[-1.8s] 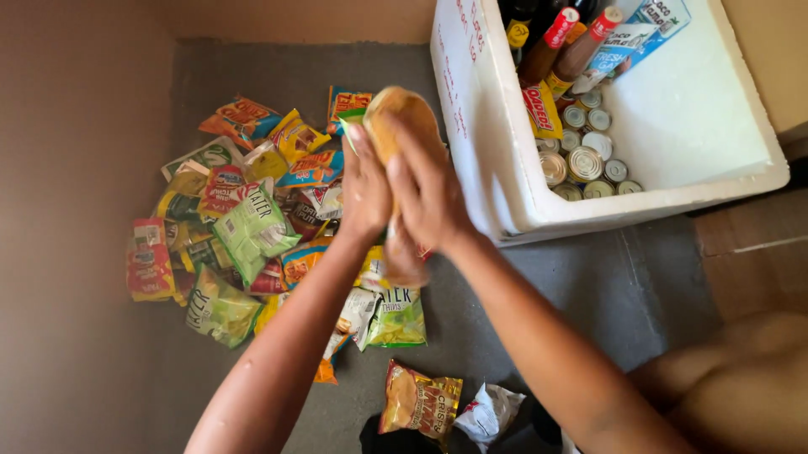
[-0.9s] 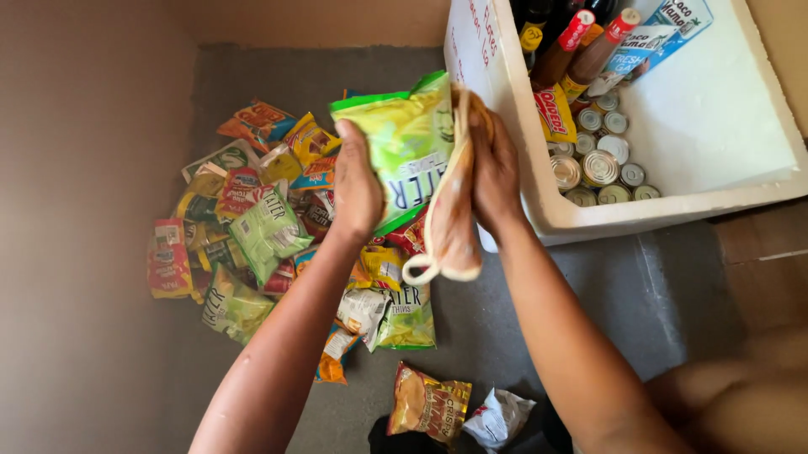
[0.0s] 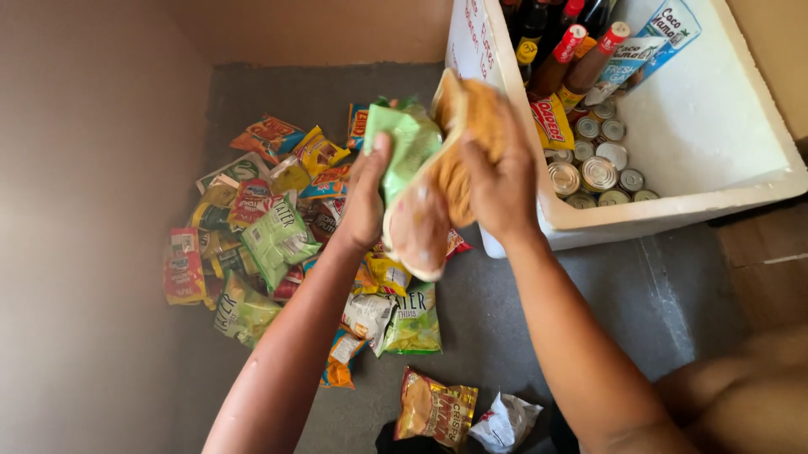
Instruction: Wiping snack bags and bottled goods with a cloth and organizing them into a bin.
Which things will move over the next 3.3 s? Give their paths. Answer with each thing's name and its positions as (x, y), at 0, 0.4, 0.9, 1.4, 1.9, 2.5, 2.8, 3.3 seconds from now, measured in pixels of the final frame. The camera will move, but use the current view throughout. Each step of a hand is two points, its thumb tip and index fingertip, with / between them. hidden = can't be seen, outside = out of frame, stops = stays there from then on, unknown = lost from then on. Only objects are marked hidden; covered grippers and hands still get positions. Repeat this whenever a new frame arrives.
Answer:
green Tater Thins bag: (404, 149) (401, 195) (375, 152) (384, 143) (403, 154) (422, 184) (439, 205) (437, 204)
orange-brown cloth: (452, 170) (436, 202) (419, 178) (431, 187) (475, 186) (457, 176) (468, 232) (470, 229)
left hand: (378, 134)/(398, 107) (403, 159)/(423, 161) (329, 128)/(390, 116) (319, 125)/(375, 108) (351, 130)/(409, 112) (397, 148)/(437, 147) (422, 166)/(441, 171) (414, 162)/(437, 172)
right hand: (467, 131)/(479, 91) (434, 141)/(430, 113) (415, 211)/(427, 170) (428, 223)/(430, 192) (492, 184)/(499, 150) (464, 188)/(463, 159) (474, 175)/(470, 153) (477, 179)/(465, 169)

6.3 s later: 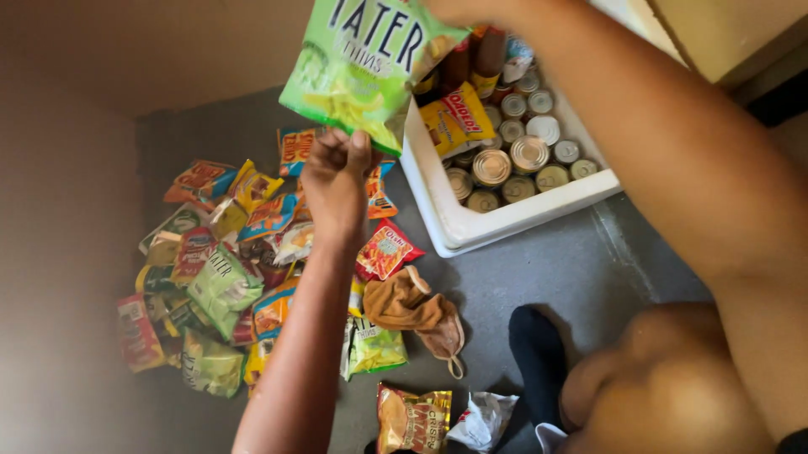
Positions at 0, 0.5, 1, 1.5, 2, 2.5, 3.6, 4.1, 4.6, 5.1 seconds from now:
green Tater Thins bag: (362, 61) (537, 81) (556, 116) (553, 119) (550, 119) (521, 116) stops
orange-brown cloth: (414, 311) (414, 311) (414, 311) (414, 311) (414, 311) (414, 311) (422, 331) (406, 333) stops
yellow Loaded snack bag: (356, 296) (356, 296) (356, 296) (356, 296) (356, 296) (356, 296) (356, 296) (314, 321) (310, 291) (288, 259)
orange and blue snack bag: (274, 309) (274, 309) (274, 309) (274, 309) (274, 309) (274, 309) (274, 309) (274, 309) (249, 303) (290, 315)
left hand: (359, 134)/(353, 140) (504, 99)/(488, 104) (537, 123)/(515, 116) (520, 117)/(514, 117) (523, 117)/(520, 122) (441, 124)/(433, 144) (304, 281)/(304, 275) (302, 281)/(301, 276) (274, 254)/(265, 244) (305, 221)/(315, 215)

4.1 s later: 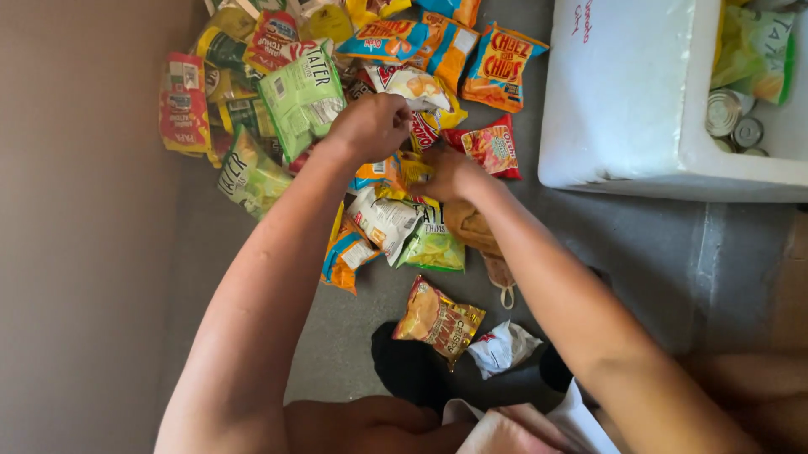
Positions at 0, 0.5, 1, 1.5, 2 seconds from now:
orange-brown cloth: (477, 235) (477, 235) (477, 235) (495, 224) (664, 55)
yellow Loaded snack bag: (410, 175) (444, 136) (476, 77) (471, 69) (510, 44)
orange and blue snack bag: (376, 174) (390, 111) (442, 150) stops
left hand: (407, 127)/(406, 121) (412, 77)/(395, 61) (487, 53)/(483, 56) (462, 28)/(470, 29) outside
right hand: (416, 188)/(423, 159) (469, 139)/(470, 136) (506, 99)/(487, 110) (478, 233)/(493, 198) (597, 83)/(637, 30)

